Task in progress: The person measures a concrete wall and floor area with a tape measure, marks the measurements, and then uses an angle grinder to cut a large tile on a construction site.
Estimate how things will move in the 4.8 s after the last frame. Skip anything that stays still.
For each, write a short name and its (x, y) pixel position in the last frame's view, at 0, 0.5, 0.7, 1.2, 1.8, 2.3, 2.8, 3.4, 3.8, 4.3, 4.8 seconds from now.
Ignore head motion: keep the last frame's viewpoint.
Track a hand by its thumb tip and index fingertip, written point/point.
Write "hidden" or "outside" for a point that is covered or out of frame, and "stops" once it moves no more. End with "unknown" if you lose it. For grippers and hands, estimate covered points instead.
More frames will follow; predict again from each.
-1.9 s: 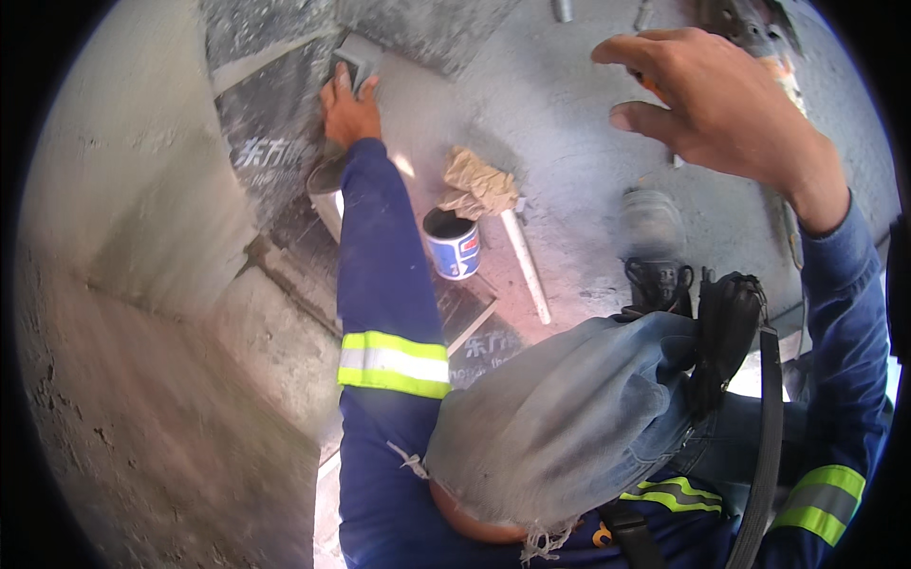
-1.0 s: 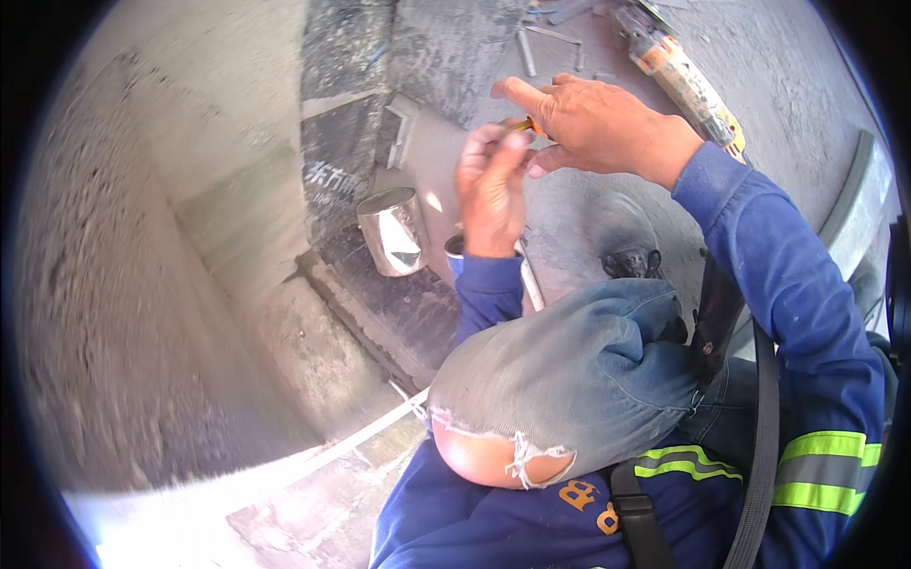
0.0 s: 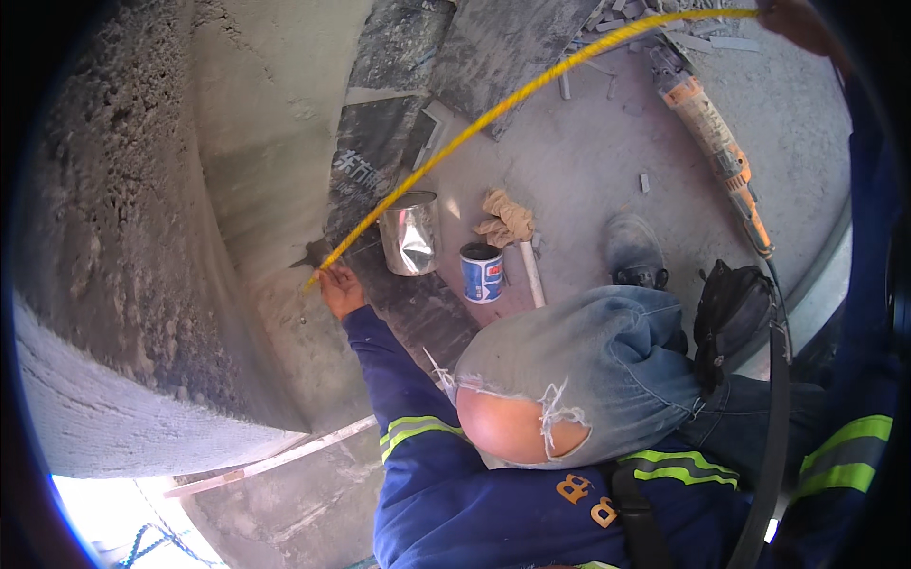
orange tape measure with yellow blade: (776, 14) (673, 183) (668, 194) (641, 213) (619, 233) (612, 234) (614, 232) (614, 232) (616, 232) (604, 201) (625, 199)
left hand: (315, 269)/(319, 263) (273, 173)/(280, 174) (259, 169)/(267, 172) (250, 168)/(256, 171) (248, 169)/(255, 171) (246, 171)/(254, 170) (247, 171)/(255, 170) (248, 171)/(256, 170) (249, 172)/(254, 170) (468, 149)/(473, 150) (580, 105)/(567, 108)
right hand: (754, 41)/(763, 36) (630, 174)/(657, 175) (620, 187)/(650, 186) (593, 203)/(625, 202) (572, 219)/(609, 222) (565, 220)/(602, 225) (567, 218)/(605, 225) (571, 218)/(611, 226) (573, 220)/(607, 226) (599, 219)/(606, 210) (617, 218)/(627, 208)

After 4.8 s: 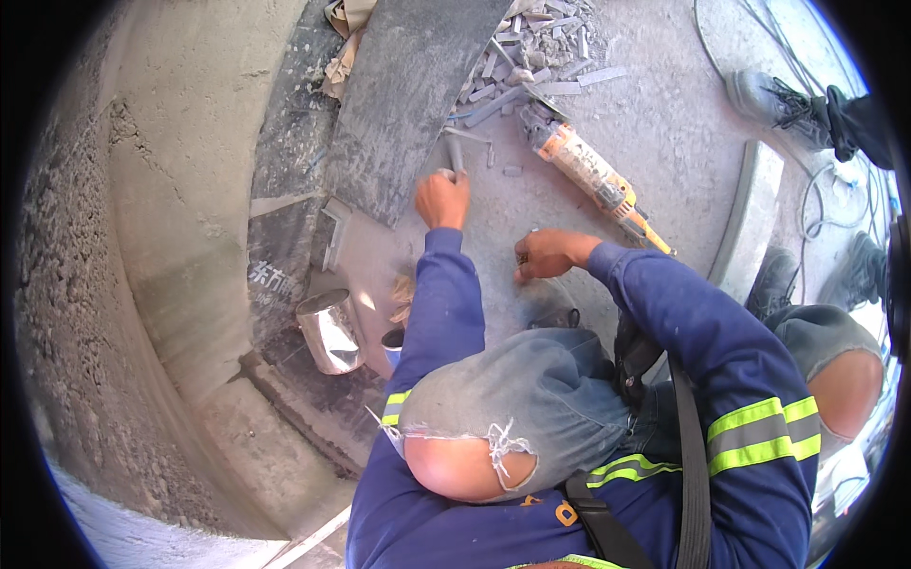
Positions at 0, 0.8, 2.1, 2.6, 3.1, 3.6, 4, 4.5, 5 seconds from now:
orange tape measure with yellow blade: (522, 256) (516, 258) (515, 260) (469, 260) (475, 225) (622, 55) (526, 178) (502, 214) (495, 219)
narrow grey tile strip: (455, 155) (322, 240) stops
left hand: (465, 177)/(454, 183) (328, 243)/(334, 252) (350, 247)/(320, 244) (458, 250)/(455, 235) (295, 323)/(303, 308) (206, 373)/(208, 365) (181, 339)/(179, 337) (158, 315)/(151, 316) (154, 311)/(149, 313)
right hand: (519, 276)/(527, 263) (514, 275)/(521, 263) (512, 279)/(520, 266) (473, 275)/(455, 238) (458, 247)/(460, 223) (616, 51)/(627, 49) (503, 189)/(528, 171) (478, 228)/(507, 214) (471, 233)/(501, 220)

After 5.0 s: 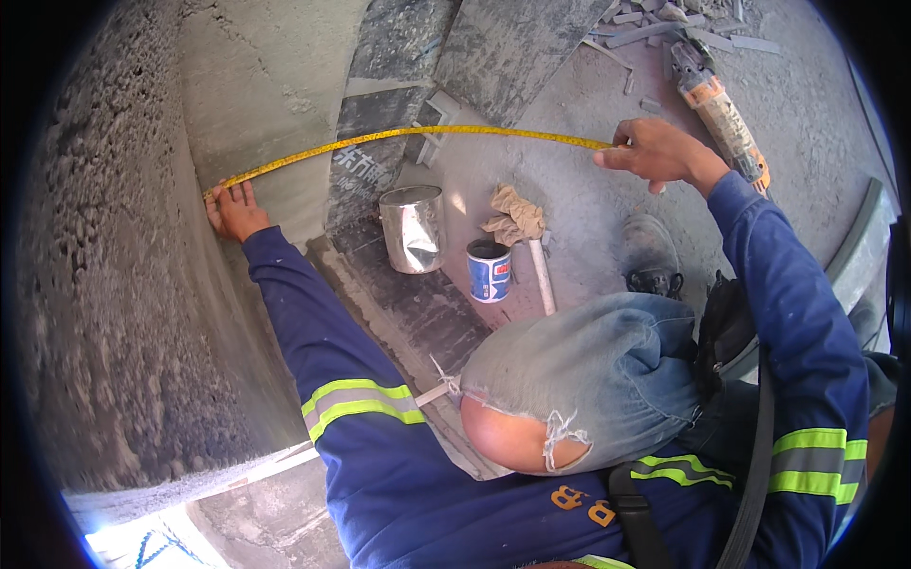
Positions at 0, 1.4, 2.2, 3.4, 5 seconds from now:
orange tape measure with yellow blade: (626, 149) (598, 155) (602, 157) hidden outside
left hand: (219, 187)/(214, 189) (220, 189)/(213, 191) (222, 190)/(212, 193) (733, 364)/(730, 281) unknown
right hand: (599, 156)/(629, 153) (573, 163)/(604, 168) (576, 162)/(608, 171) unknown

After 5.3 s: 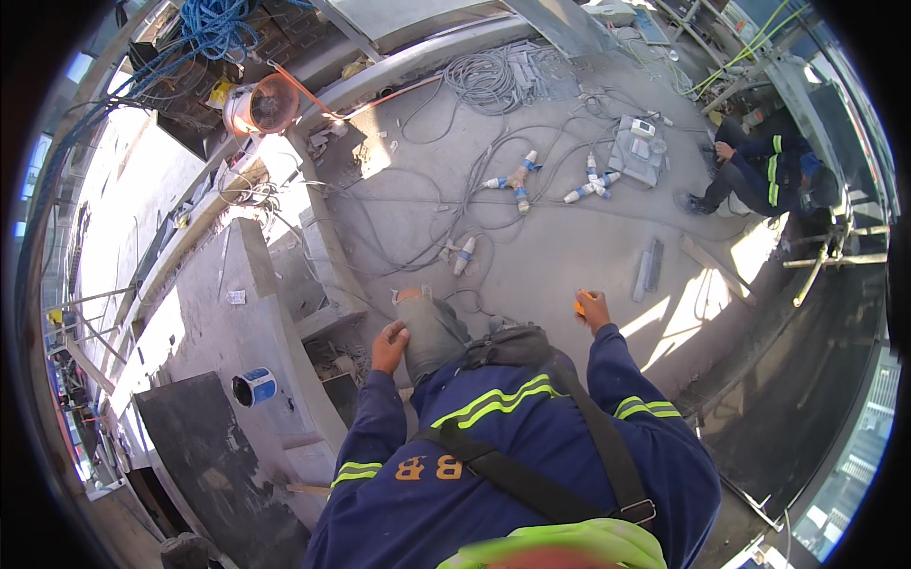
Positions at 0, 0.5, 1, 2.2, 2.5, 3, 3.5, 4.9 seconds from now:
orange tape measure with yellow blade: (581, 306) (505, 252) (413, 97) outside outside outside outside hidden
left hand: (406, 329)/(402, 320) (358, 281)/(365, 290) (329, 111)/(337, 116) outside outside outside outside outside
right hand: (575, 295)/(580, 297) (493, 249)/(509, 252) (400, 103)/(418, 99) (400, 12)/(410, 12) (391, 11)/(400, 13) outside outside outside

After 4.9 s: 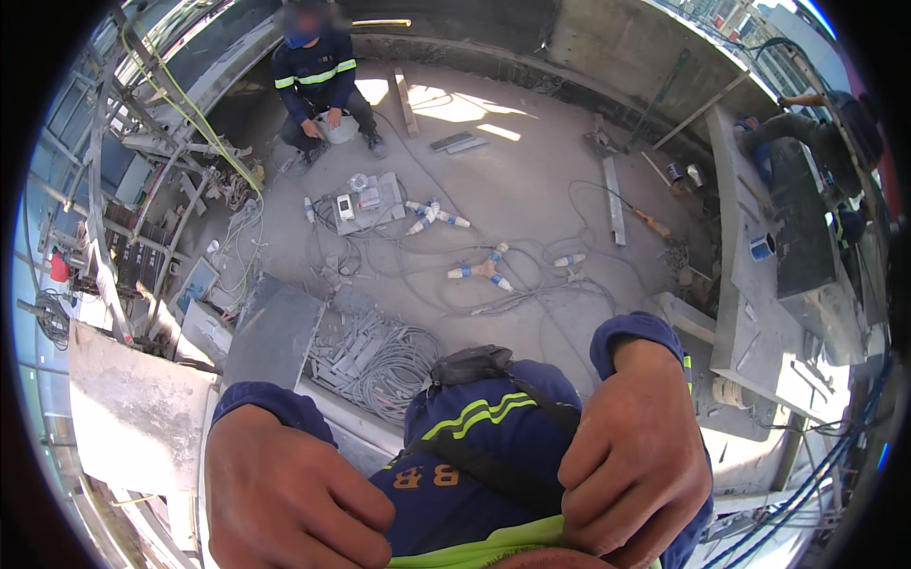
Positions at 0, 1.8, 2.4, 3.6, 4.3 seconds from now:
grey angle grinder with yellow label: hidden hidden hidden (347, 198) (335, 239)
left hand: outside (313, 531)/(348, 511) (266, 339)/(292, 333) (358, 268)/(369, 290) (334, 300)/(350, 308)

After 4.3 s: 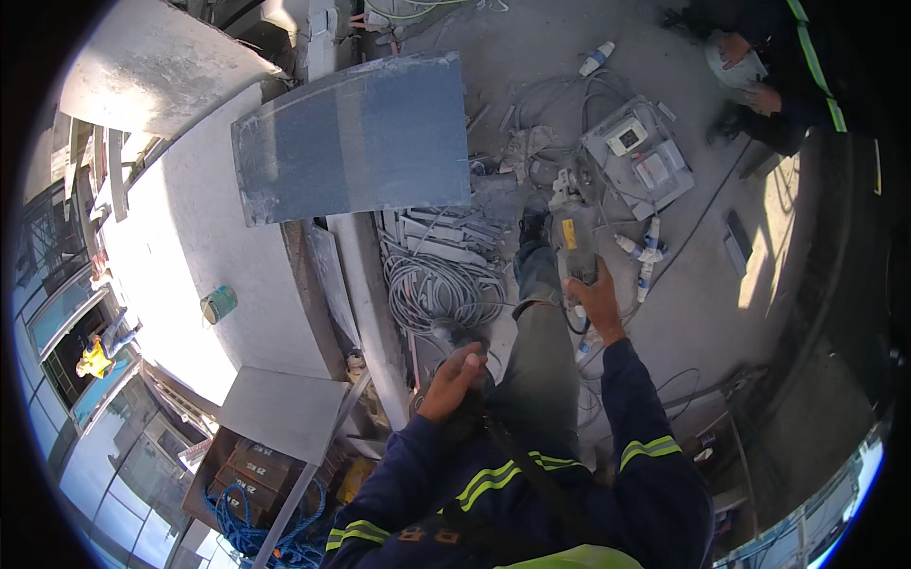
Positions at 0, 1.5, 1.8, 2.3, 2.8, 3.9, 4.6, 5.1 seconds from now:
grey angle grinder with yellow label: (574, 235) (370, 312) (354, 287) (375, 295) (442, 293) (434, 292) (444, 205) (444, 199)
left hand: (472, 359)/(476, 347) (479, 420)/(462, 412) (473, 422)/(461, 415) (455, 430)/(454, 428) (391, 356)/(391, 347) (423, 294)/(439, 272) (439, 212)/(447, 206) (443, 204)/(443, 188)
right hand: (569, 282)/(578, 262) (375, 336)/(380, 330) (355, 303)/(359, 298) (380, 321)/(386, 311) (440, 328)/(449, 308) (432, 325)/(434, 303) (437, 240)/(452, 215) (435, 230)/(459, 203)

